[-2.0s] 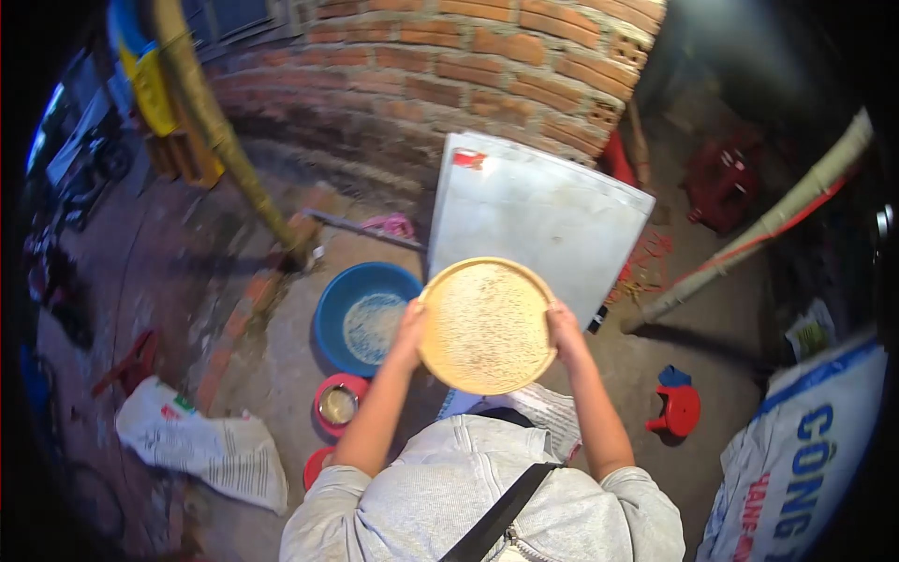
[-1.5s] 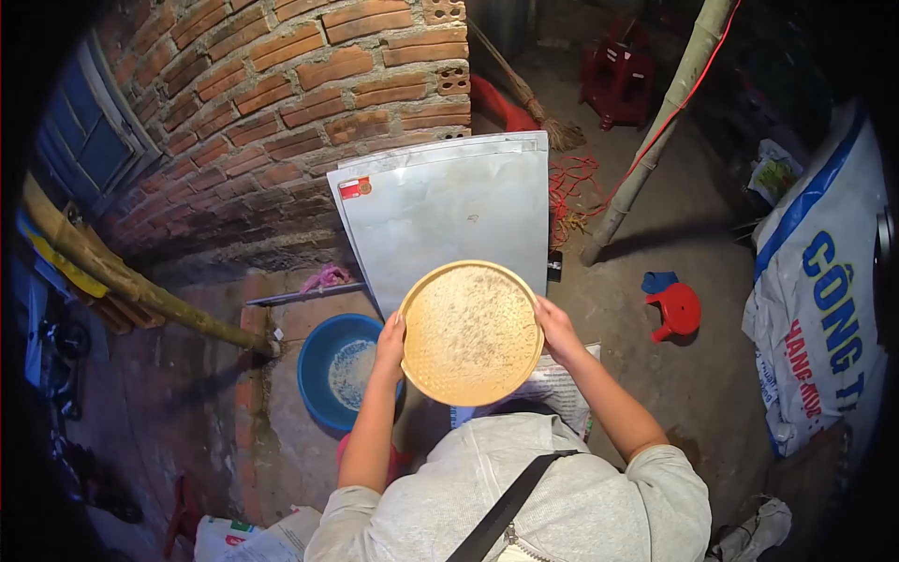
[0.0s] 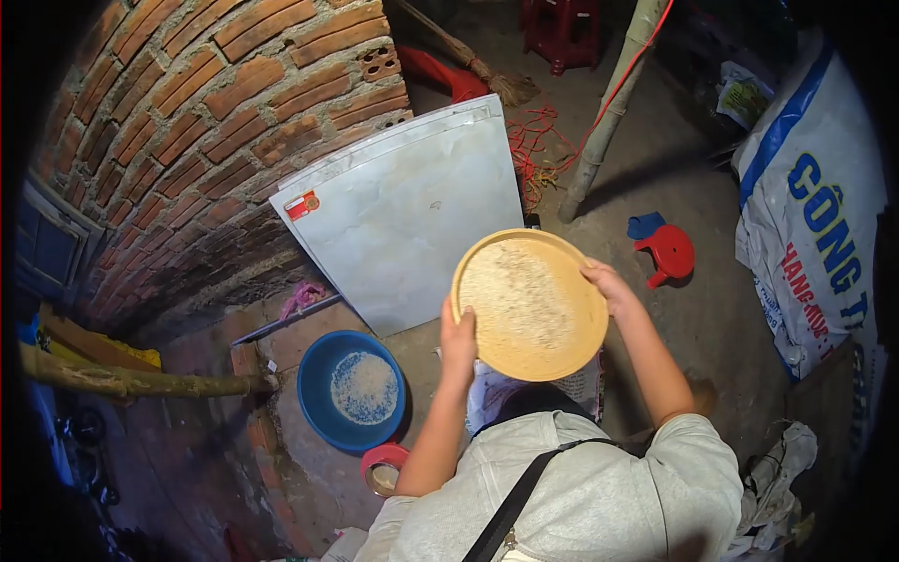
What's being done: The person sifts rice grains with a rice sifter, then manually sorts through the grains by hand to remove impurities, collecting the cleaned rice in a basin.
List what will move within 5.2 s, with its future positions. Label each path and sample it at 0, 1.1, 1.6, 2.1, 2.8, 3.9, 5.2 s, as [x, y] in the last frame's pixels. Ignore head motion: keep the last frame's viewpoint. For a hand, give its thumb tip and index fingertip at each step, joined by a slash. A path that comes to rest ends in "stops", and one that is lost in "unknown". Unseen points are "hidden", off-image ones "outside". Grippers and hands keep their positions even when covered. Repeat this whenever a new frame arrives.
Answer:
round woven bamboo rice sifter: [530, 305] [375, 382] [367, 396] [378, 404] [389, 385] [411, 415] [436, 368]
left hand: [467, 308]/[459, 292] [319, 408]/[317, 396] [318, 433]/[313, 423] [318, 431]/[313, 423] [411, 379]/[400, 368] [388, 450]/[387, 444] [430, 400]/[431, 404]
right hand: [577, 265]/[565, 261] [417, 324]/[409, 316] [390, 329]/[383, 321] [411, 344]/[402, 334] [429, 335]/[420, 324] [430, 375]/[423, 364] [469, 345]/[461, 335]

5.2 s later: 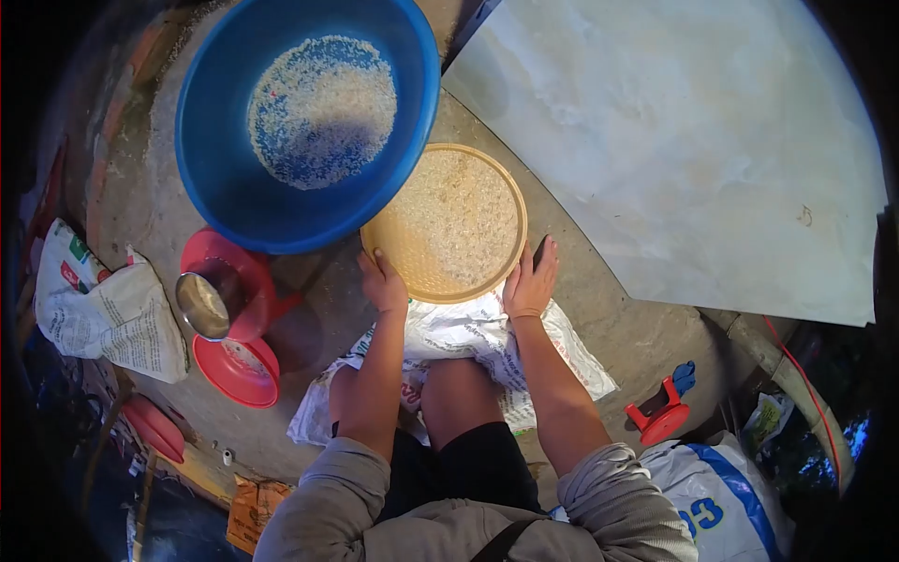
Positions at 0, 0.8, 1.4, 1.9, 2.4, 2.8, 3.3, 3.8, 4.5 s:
round woven bamboo rice sifter: [444, 223] [445, 235] [452, 222] [505, 276] [538, 278] [531, 257] [531, 354] [524, 456] [504, 391]
left hand: [381, 249]/[373, 248] [385, 257]/[370, 253] [384, 252]/[376, 250] [435, 301]/[432, 294] [466, 286]/[473, 270] [468, 258]/[477, 248] [445, 340]/[453, 330] [441, 334]/[451, 329] [495, 374]/[511, 357]
right hand: [517, 264]/[528, 239] [517, 263]/[525, 239] [532, 268]/[532, 249] [565, 312]/[570, 294] [582, 320]/[588, 305] [572, 304]/[577, 291] [569, 385]/[577, 372] [551, 496]/[561, 487] [546, 412]/[556, 399]

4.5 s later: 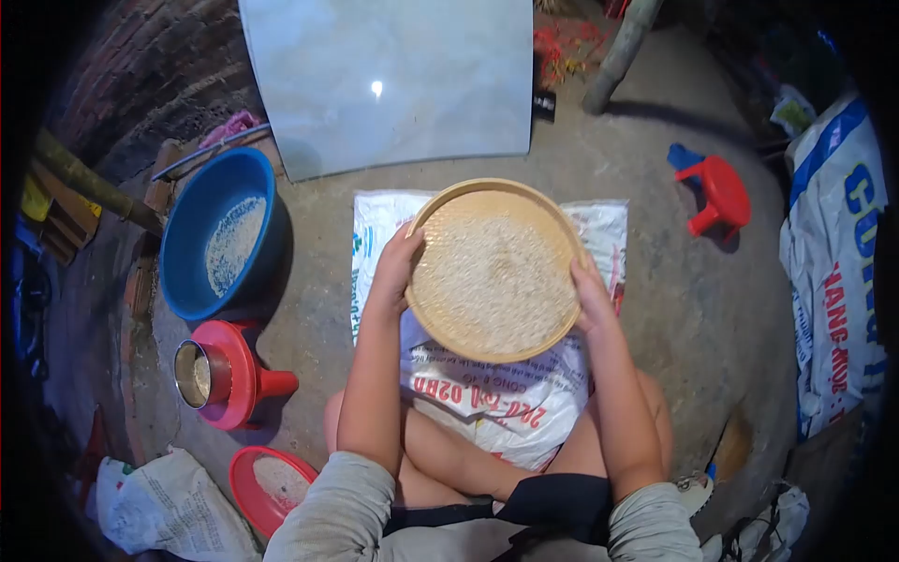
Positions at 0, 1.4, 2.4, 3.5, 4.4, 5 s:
round woven bamboo rice sifter: [494, 271] [519, 270] [509, 269] [472, 262] stops
left hand: [425, 231]/[435, 220] [427, 245]/[413, 211] [436, 244]/[434, 225] [411, 244]/[408, 228] [412, 237]/[417, 229] [408, 230]/[408, 226]
right hand: [576, 258]/[572, 244] [595, 247]/[594, 229] [590, 251]/[586, 239] [512, 256]/[522, 221] [493, 273]/[482, 260] [514, 240]/[509, 231]

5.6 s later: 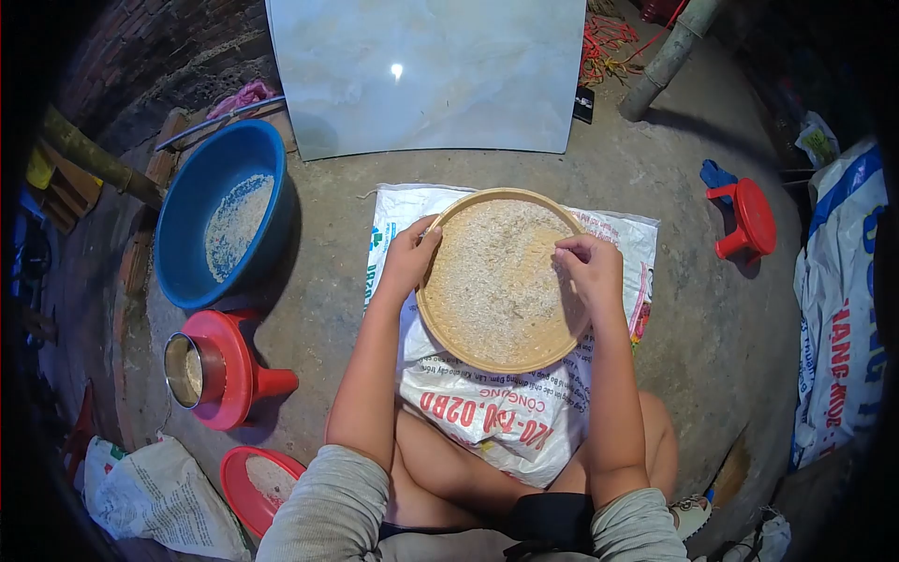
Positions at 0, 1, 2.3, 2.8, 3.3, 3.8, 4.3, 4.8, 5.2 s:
left hand: [439, 230]/[443, 220] [438, 227]/[444, 220] [428, 231]/[421, 223] [506, 282]/[512, 256] [484, 270]/[487, 261] [456, 241]/[457, 234] [465, 241]/[473, 241] [442, 232]/[456, 235] [440, 232]/[453, 235]
right hand: [561, 252]/[561, 244] [594, 248]/[590, 222] [580, 247]/[572, 230] [574, 251]/[567, 233] [573, 246]/[567, 231] [546, 244]/[546, 225] [508, 272]/[503, 258] [519, 256]/[520, 226] unknown

